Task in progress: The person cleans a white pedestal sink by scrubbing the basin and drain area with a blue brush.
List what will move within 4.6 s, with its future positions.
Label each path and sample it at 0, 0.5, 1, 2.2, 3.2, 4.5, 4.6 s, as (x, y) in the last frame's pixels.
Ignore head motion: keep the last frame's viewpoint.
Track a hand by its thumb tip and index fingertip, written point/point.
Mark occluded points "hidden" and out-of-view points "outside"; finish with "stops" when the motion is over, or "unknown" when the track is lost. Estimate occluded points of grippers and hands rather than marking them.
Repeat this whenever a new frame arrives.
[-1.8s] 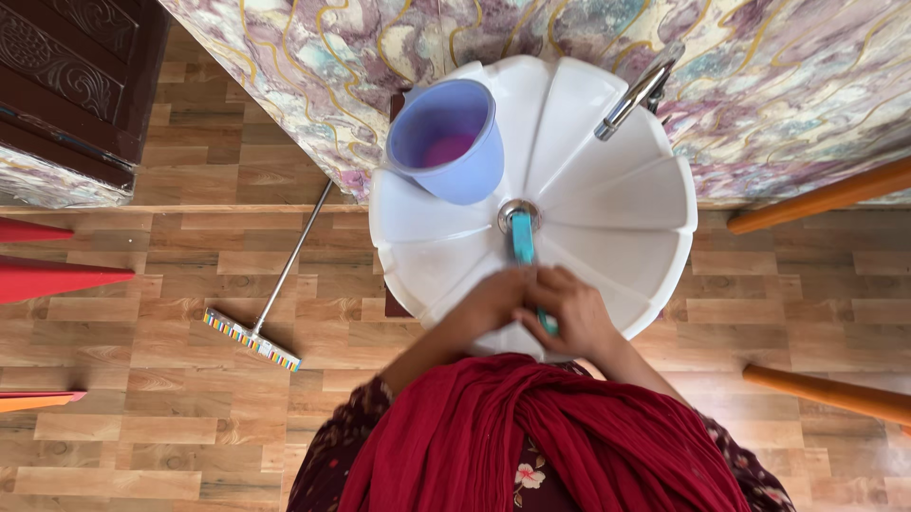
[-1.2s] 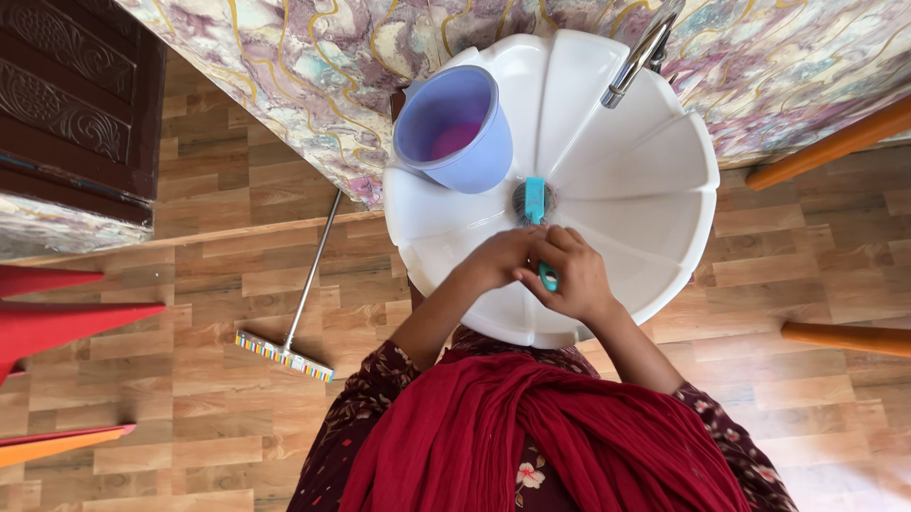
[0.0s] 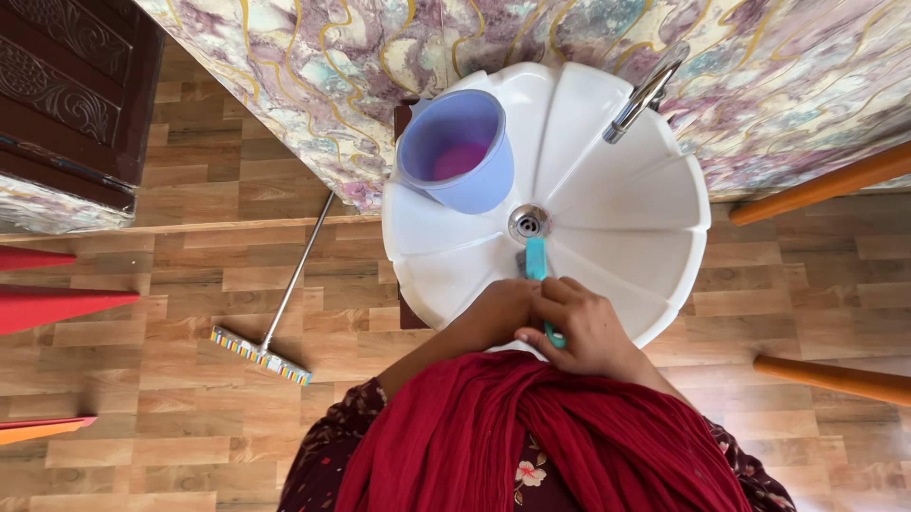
turquoise scrub brush: (542, 289) (548, 268) (557, 255) (566, 251) (578, 288) (582, 295) (565, 251)
left hand: (541, 313)/(540, 303) (551, 305)/(556, 258) (563, 313)/(549, 252) (552, 311)/(541, 251) stops
right hand: (521, 329)/(543, 320) (543, 298)/(555, 298) (564, 284)/(570, 285) (569, 267)/(577, 269) (583, 305)/(594, 303) (577, 328)/(598, 322) (567, 285)/(583, 282)

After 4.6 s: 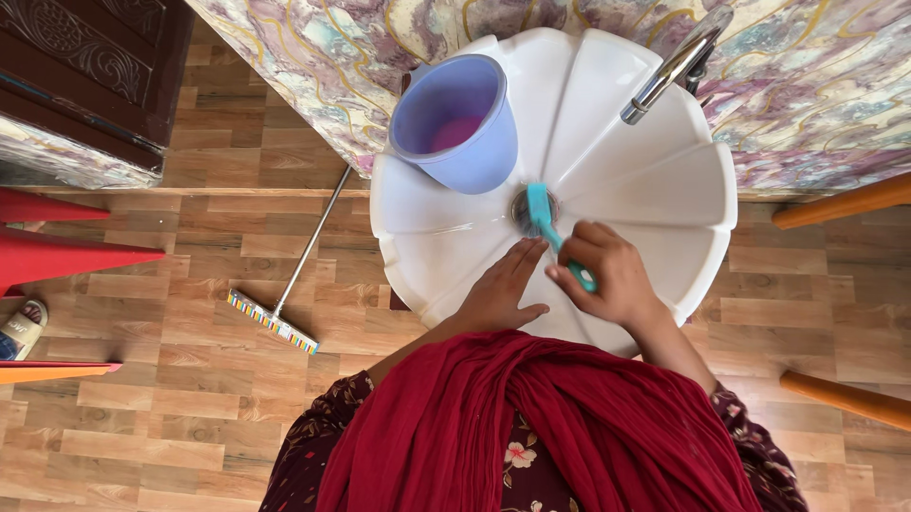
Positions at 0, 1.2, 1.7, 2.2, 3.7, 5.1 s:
turquoise scrub brush: (557, 240) (567, 238) (556, 246) (555, 268) (533, 252) (543, 258)
left hand: (545, 311)/(542, 242) (535, 298)/(520, 226) (535, 296)/(521, 225) (535, 297)/(522, 225) (541, 310)/(543, 256) (543, 309)/(558, 259)
right hand: (554, 278)/(574, 276) (578, 254)/(589, 256) (556, 277)/(572, 273) (557, 301)/(572, 297) (512, 310)/(525, 307) (532, 321)/(541, 303)

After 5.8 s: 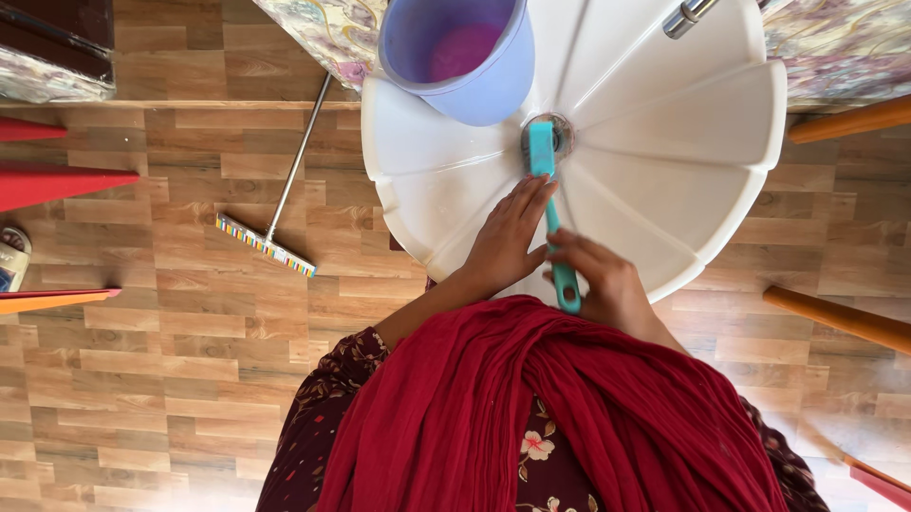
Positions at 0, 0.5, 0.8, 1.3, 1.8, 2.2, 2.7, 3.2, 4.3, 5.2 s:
left hand: (548, 247)/(551, 183) (545, 247)/(550, 184) (545, 247)/(548, 185) (544, 246)/(553, 192) (547, 244)/(555, 195) (549, 249)/(559, 195) (550, 253)/(558, 197) (546, 260)/(554, 202) (531, 269)/(556, 205) (535, 256)/(557, 206)

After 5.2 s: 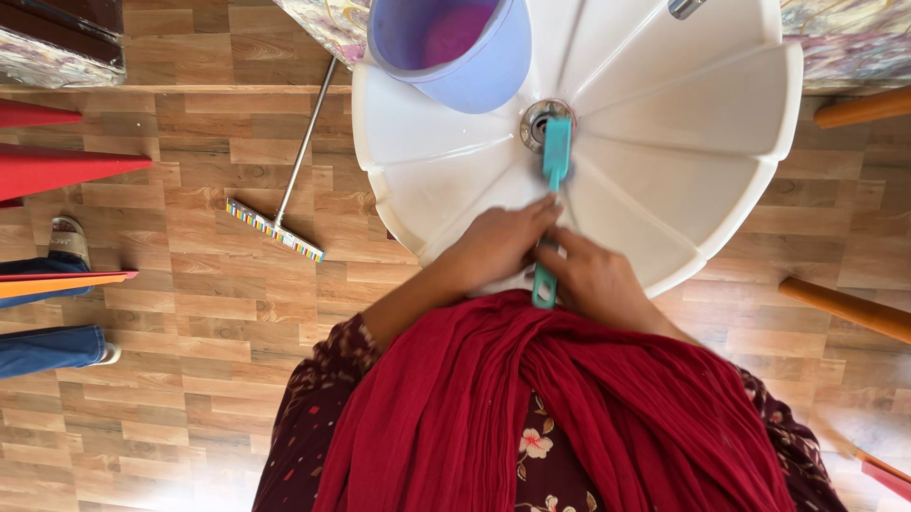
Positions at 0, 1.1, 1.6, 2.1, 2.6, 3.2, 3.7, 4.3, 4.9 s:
turquoise scrub brush: (549, 210) (538, 201) (537, 223) (550, 221) (556, 206) (568, 180) (569, 209) (568, 183) (567, 195)
left hand: (533, 251)/(556, 200) (530, 223)/(534, 211) (533, 235)/(534, 226) (538, 250)/(552, 214) (537, 253)/(559, 198) (554, 215)/(572, 173) (553, 234)/(571, 197) (557, 212)/(570, 176) (551, 221)/(566, 191)
right hand: (543, 271)/(536, 255) (531, 257)/(534, 238) (538, 275)/(537, 251) (560, 285)/(539, 265) (558, 281)/(548, 265) (563, 240)/(551, 226) (571, 273)/(564, 253) (571, 251)/(563, 229) (573, 257)/(565, 234)

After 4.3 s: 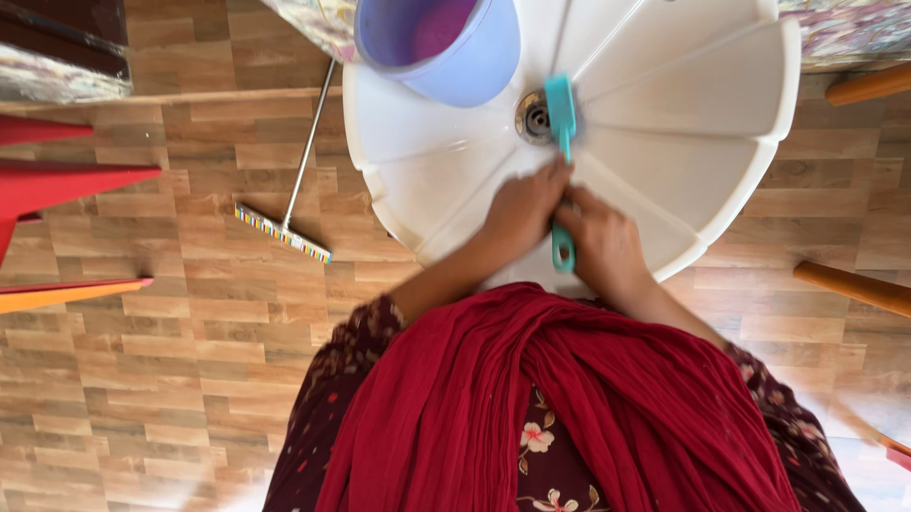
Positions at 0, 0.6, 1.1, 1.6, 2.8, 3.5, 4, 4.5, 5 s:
turquoise scrub brush: (564, 174) (562, 186) (546, 196) (544, 193) (549, 184) (544, 160) (547, 162) (551, 168) (552, 176)
left hand: (554, 203)/(566, 167) (549, 212)/(562, 181) (537, 216)/(546, 202) (535, 218)/(543, 195) (545, 205)/(553, 176) (539, 193)/(547, 164) (541, 197)/(550, 163) (543, 196)/(552, 160) (544, 203)/(557, 166)
right hand: (569, 241)/(559, 220) (570, 247)/(560, 224) (556, 262)/(545, 234) (553, 262)/(543, 234) (551, 254)/(547, 215) (559, 242)/(541, 205) (561, 235)/(544, 204) (559, 237)/(543, 210) (548, 249)/(545, 216)

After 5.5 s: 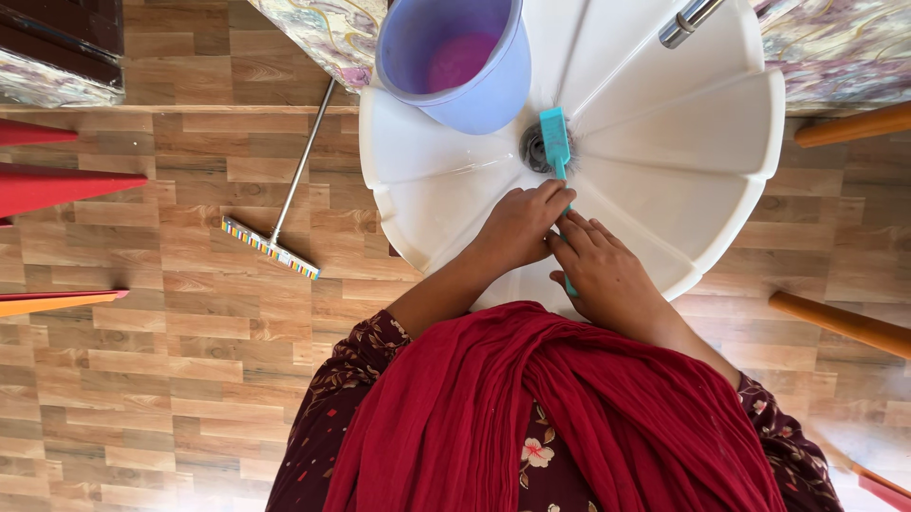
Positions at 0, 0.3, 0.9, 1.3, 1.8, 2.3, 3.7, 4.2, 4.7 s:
turquoise scrub brush: (564, 201) (562, 200) (559, 221) (554, 212) (557, 215) (567, 223) (565, 209) (564, 237) (567, 242)
left hand: (552, 231)/(568, 192) (552, 231)/(567, 198) (557, 239)/(563, 221) (555, 235)/(558, 220) (555, 240)/(557, 221) (565, 246)/(567, 213) (657, 498)/(702, 470) (637, 444)/(683, 418) (598, 384)/(640, 359)
right hand: (555, 274)/(553, 236) (547, 280)/(550, 237) (548, 305)/(555, 248) (533, 277)/(551, 244) (532, 276)/(548, 249) (548, 273)/(559, 251) (559, 264)/(564, 249) (575, 288)/(576, 267) (577, 297)/(577, 274)

